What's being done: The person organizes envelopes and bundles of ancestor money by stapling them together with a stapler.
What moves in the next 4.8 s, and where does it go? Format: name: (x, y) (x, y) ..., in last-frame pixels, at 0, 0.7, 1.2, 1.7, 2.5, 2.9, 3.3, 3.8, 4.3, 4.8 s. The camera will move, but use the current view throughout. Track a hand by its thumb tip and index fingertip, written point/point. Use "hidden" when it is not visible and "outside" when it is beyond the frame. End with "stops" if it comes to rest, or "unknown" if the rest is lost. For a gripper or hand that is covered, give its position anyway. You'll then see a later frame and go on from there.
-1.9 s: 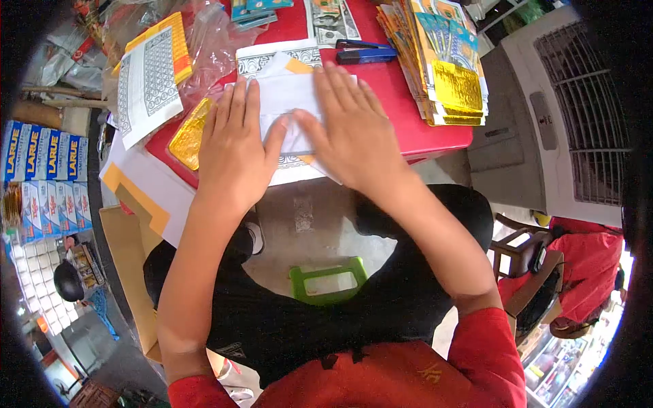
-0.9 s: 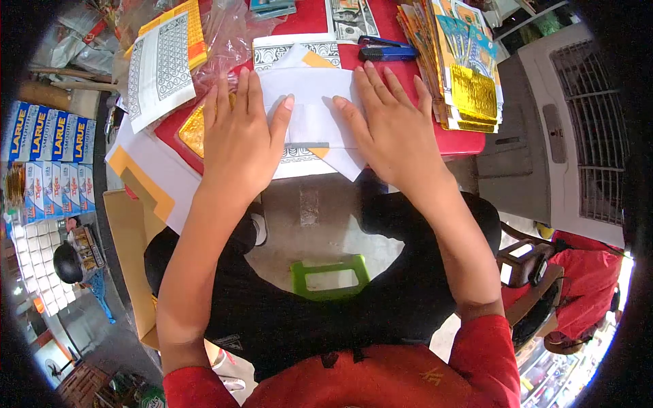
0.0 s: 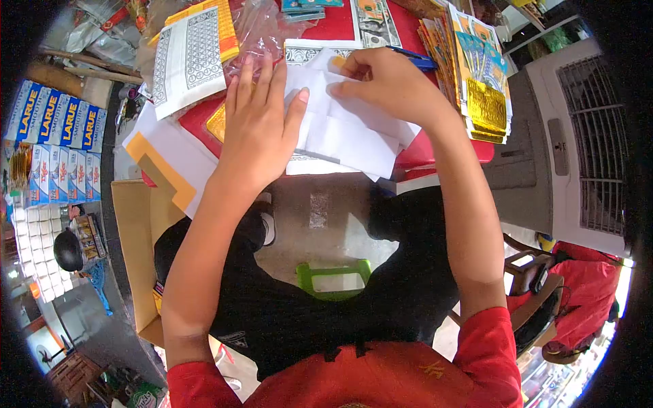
white joss paper with silver square: (332, 116) (362, 76) (350, 68) (358, 56) (344, 71) (337, 113) (341, 119) (332, 89) (331, 74) (328, 82)
joss paper with orange-bordered gold square: (335, 62) (335, 62) (335, 62) (335, 62) (335, 62) (335, 62) (359, 70) hidden hidden hidden
left hand: (304, 97)/(278, 64) (316, 49)/(313, 53) (320, 55)/(331, 67) (318, 55)/(320, 52) (225, 58)/(255, 59) (210, 98)/(248, 87) (240, 96)/(268, 86) (255, 88)/(276, 75) (250, 68)/(278, 63) (246, 63)/(278, 68)
right hand: (339, 88)/(348, 74) (393, 57)/(398, 55) (389, 50)/(388, 45) (382, 71)/(388, 50) (392, 103)/(384, 78) (359, 108)/(383, 73) (354, 114)/(372, 101) (361, 90)/(360, 71) (371, 69)/(386, 48) (370, 69)/(373, 60)

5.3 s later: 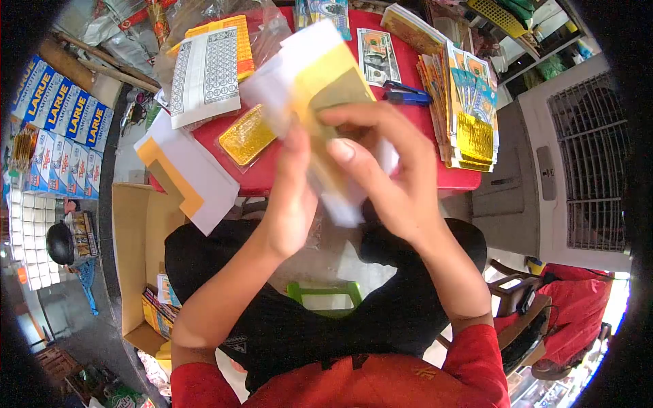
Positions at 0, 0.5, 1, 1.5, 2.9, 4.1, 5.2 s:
white joss paper with silver square: (281, 97) (282, 104) (283, 110) (284, 115) (337, 126) hidden (386, 83)
joss paper with orange-bordered gold square: (332, 107) (324, 123) (355, 98) (431, 90) (426, 67) (374, 134) (386, 128)
left hand: (282, 123)/(331, 88) (261, 95)/(315, 85) (283, 105)/(313, 99) (240, 110)/(269, 95) (262, 86)/(274, 102) (328, 128)/(328, 101) (342, 129)/(331, 85)
right hand: (332, 151)/(337, 122) (371, 103)/(370, 98) (409, 81)/(407, 76) (491, 81)/(475, 58) (456, 78)/(436, 68) (403, 143)/(417, 122) (414, 128)/(406, 102)

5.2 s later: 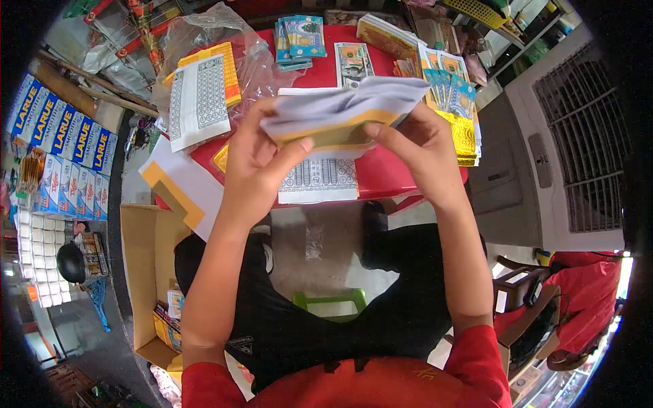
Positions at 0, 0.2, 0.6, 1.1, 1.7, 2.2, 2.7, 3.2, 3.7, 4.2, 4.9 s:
joss paper with orange-bordered gold square: (335, 135) (333, 135) (329, 136) (323, 139) (318, 145) (317, 149) (321, 146) (310, 124) (306, 134) (305, 136) (304, 121)
white sheet with black printed pattern: (318, 175) (318, 175) (318, 175) (318, 175) (318, 175) (318, 175) (303, 98) (295, 46) (283, 78) (283, 84) (275, 51)
left hand: (306, 141)/(295, 104) (305, 142)/(300, 110) (298, 133)/(298, 108) (293, 136)/(292, 112) (277, 130)/(268, 113) (262, 129)/(278, 129) (311, 152)/(308, 139) (279, 132)/(284, 109) (257, 125)/(266, 104) (259, 124)/(268, 95) (278, 127)/(282, 113)
right hand: (372, 131)/(366, 108) (365, 135)/(359, 112) (363, 133)/(357, 103) (363, 133)/(358, 116) (345, 135)/(356, 111) (341, 157)/(347, 127) (342, 160)/(348, 129) (356, 116)/(356, 110) (350, 125)/(353, 109) (350, 121)/(354, 103) (343, 131)/(343, 127)

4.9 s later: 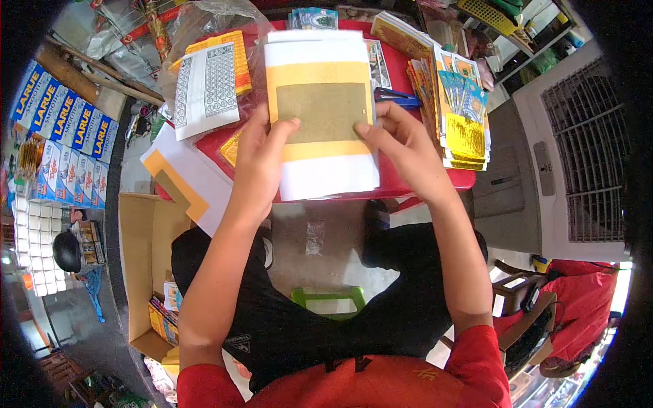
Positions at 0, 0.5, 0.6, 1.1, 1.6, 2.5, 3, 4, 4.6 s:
white sheet with black printed pattern: (314, 36) (313, 41) (316, 40) (314, 31) (297, 37) (257, 54) hidden hidden hidden
left hand: (294, 119)/(298, 105) (294, 110)/(295, 108) (300, 111)/(297, 110) (298, 111)/(290, 103) (296, 110)/(289, 101) (296, 122)/(280, 98) (291, 125)/(276, 102) (290, 130)/(274, 105) (273, 119)/(266, 95)
right hand: (362, 128)/(360, 124) (360, 119)/(358, 121) (361, 119)/(360, 124) (381, 111)/(376, 123) (378, 108)/(360, 116) (377, 122)/(388, 120) (392, 120)/(403, 121) (378, 122)/(392, 116) (397, 111)/(396, 108)

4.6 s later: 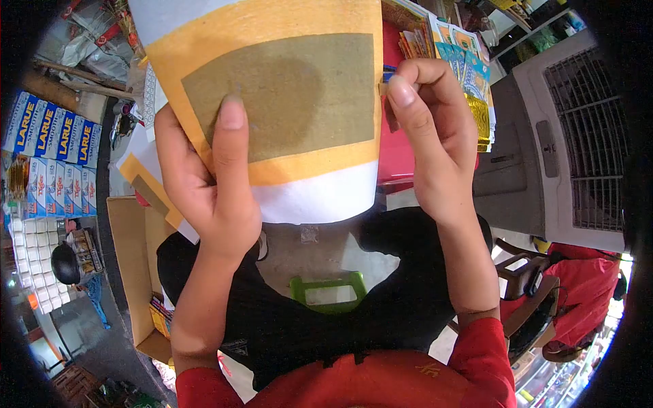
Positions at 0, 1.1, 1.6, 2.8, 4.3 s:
joss paper with orange-bordered gold square: (284, 97) (292, 100) (295, 102) (317, 125) (312, 125)
left hand: (226, 114)/(219, 84) (236, 114)/(226, 83) (243, 112)/(237, 87) (299, 153)/(277, 120) unknown
right hand: (393, 89)/(391, 86) (381, 101)/(373, 91) (377, 97)/(372, 87) (342, 118)/(362, 81) (323, 128)/(340, 84)

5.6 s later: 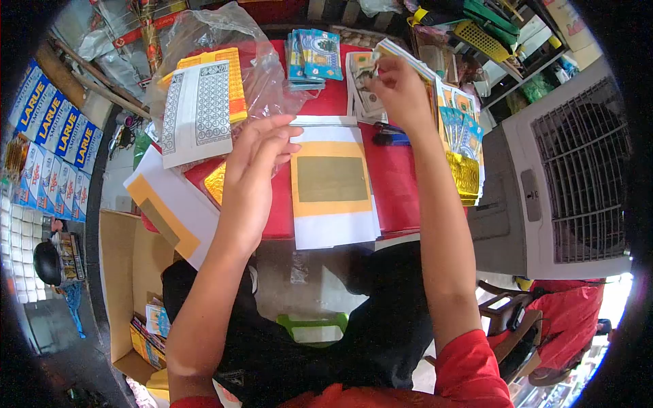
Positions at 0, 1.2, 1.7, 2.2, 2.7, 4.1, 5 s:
imitation 100-dollar bill: (367, 84) (315, 155) (313, 156) (312, 158) (310, 158) (310, 147) (310, 160)
imitation 100-dollar bill: hidden (363, 92) (370, 75) (371, 75) (374, 71) (368, 156) (359, 157)
left hand: (280, 134)/(291, 121) (305, 132)/(306, 128) (301, 134)/(303, 129) (302, 134)/(304, 128) (299, 134)/(303, 132) (314, 156)/(329, 159) (348, 182)/(345, 165)
right hand: (367, 80)/(381, 62) (358, 96)/(396, 87) (374, 80)/(386, 78) (384, 77)/(390, 80) (388, 75)/(394, 75) (389, 152)/(384, 155) (373, 169)/(364, 160)

